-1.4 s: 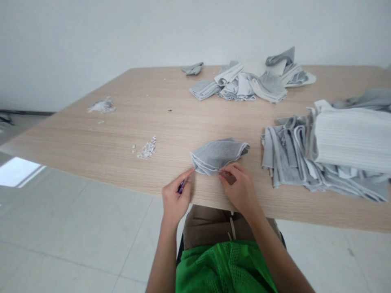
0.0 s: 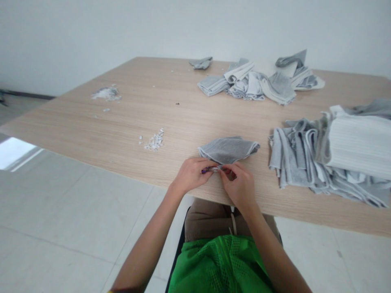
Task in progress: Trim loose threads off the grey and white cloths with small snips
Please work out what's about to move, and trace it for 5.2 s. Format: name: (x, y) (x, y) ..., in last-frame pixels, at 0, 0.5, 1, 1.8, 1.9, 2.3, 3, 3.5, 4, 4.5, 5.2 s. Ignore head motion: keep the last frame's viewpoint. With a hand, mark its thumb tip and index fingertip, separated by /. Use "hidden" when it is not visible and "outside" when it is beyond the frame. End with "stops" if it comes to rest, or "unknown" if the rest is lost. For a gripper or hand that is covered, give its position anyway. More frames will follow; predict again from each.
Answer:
right hand: (221, 171)/(220, 169) (223, 172)/(219, 173) (223, 173)/(221, 175) (225, 175)/(222, 176) (225, 175)/(222, 175) (222, 174)/(222, 170) (225, 174)/(223, 175) (226, 175)/(224, 176) (227, 175)/(226, 178) (230, 177)/(229, 181) (233, 178)/(234, 182)

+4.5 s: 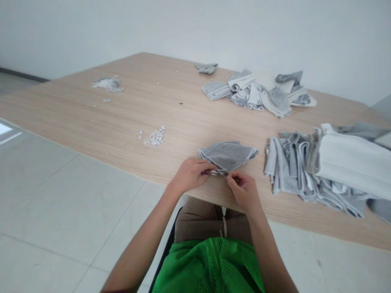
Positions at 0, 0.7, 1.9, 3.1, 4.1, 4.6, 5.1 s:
purple thread snips: (208, 173) (208, 173) (196, 179) (216, 186) (214, 182) (213, 184) (200, 189)
left hand: (207, 172)/(216, 169) (205, 173)/(215, 171) (208, 181)/(209, 170) (220, 178)/(220, 191) (220, 175)/(222, 180) (220, 176)/(222, 181) (217, 191)/(214, 186)
right hand: (228, 179)/(227, 183) (231, 180)/(232, 184) (233, 180)/(234, 185) (232, 183)/(232, 187) (234, 185)/(233, 188) (234, 185)/(234, 187) (239, 185)/(238, 187)

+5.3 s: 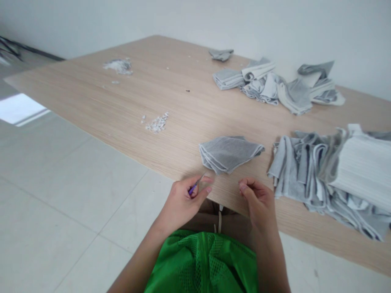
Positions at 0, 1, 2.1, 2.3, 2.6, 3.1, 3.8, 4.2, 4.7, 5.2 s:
purple thread snips: (195, 186) (168, 203) (183, 193) (203, 177) (206, 174) (199, 178) (221, 193) (226, 192) (228, 189) (229, 187)
left hand: (212, 188)/(211, 182) (176, 201)/(184, 195) (195, 193)/(199, 183) (207, 179)/(213, 171) (214, 176)/(217, 168) (211, 178)/(212, 176) (220, 189)/(216, 207) (225, 193)/(220, 210) (231, 188)/(225, 202) (230, 189)/(231, 196)
right hand: (241, 184)/(240, 187) (162, 114)/(158, 117) (226, 180)/(225, 179) (222, 185)/(223, 180) (222, 179)/(219, 178) (230, 182)/(225, 184) (236, 188)/(233, 192) stops

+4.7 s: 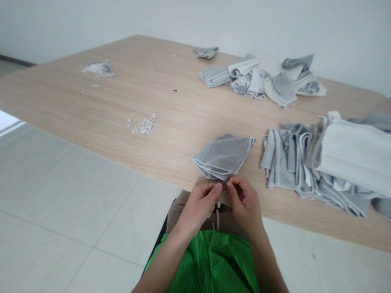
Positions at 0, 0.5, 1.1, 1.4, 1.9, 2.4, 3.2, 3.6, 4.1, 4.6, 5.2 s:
purple thread snips: (221, 185) (222, 183) (195, 194) (188, 198) (180, 203) (168, 196) (171, 206) (168, 204) (168, 205) (172, 206) (176, 220)
left hand: (224, 184)/(219, 198) (223, 184)/(225, 192) (191, 197)/(200, 199) (185, 202)/(195, 204) (174, 207)/(186, 212) (162, 199)/(175, 206) (170, 206)/(183, 210) (168, 203)/(180, 207) (169, 204)/(179, 209) (173, 205)/(186, 206) (186, 227)/(194, 211)
right hand: (229, 185)/(226, 188) (229, 186)/(226, 188) (240, 185)/(237, 186) (230, 153)/(229, 156) (145, 110)/(145, 115) (146, 119)/(138, 123) (141, 120)/(138, 124) (138, 126)/(142, 126) (142, 119)/(140, 121) (133, 90)/(122, 91) (257, 174)/(250, 168)

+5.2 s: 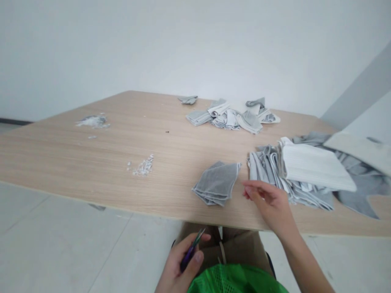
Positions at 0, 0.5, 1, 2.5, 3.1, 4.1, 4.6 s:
purple thread snips: (192, 249) (203, 238) (213, 200) (211, 186) stops
left hand: (203, 251)/(205, 238) (217, 236)/(213, 225) (221, 201)/(220, 193) (222, 184)/(220, 189) stops
right hand: (248, 189)/(242, 186) (244, 204)/(239, 199) (236, 200)/(230, 196) (225, 186)/(224, 184) (231, 185)/(226, 183) (228, 189)/(224, 185) (231, 187)/(226, 186)

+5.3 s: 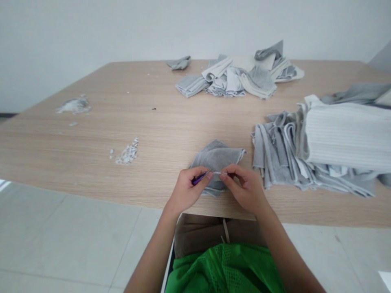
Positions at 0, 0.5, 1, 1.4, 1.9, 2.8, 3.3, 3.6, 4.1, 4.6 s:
purple thread snips: (199, 179) (199, 179) (197, 179) (199, 177) (201, 178) (205, 179) (205, 179) (204, 181) (204, 181) (172, 171)

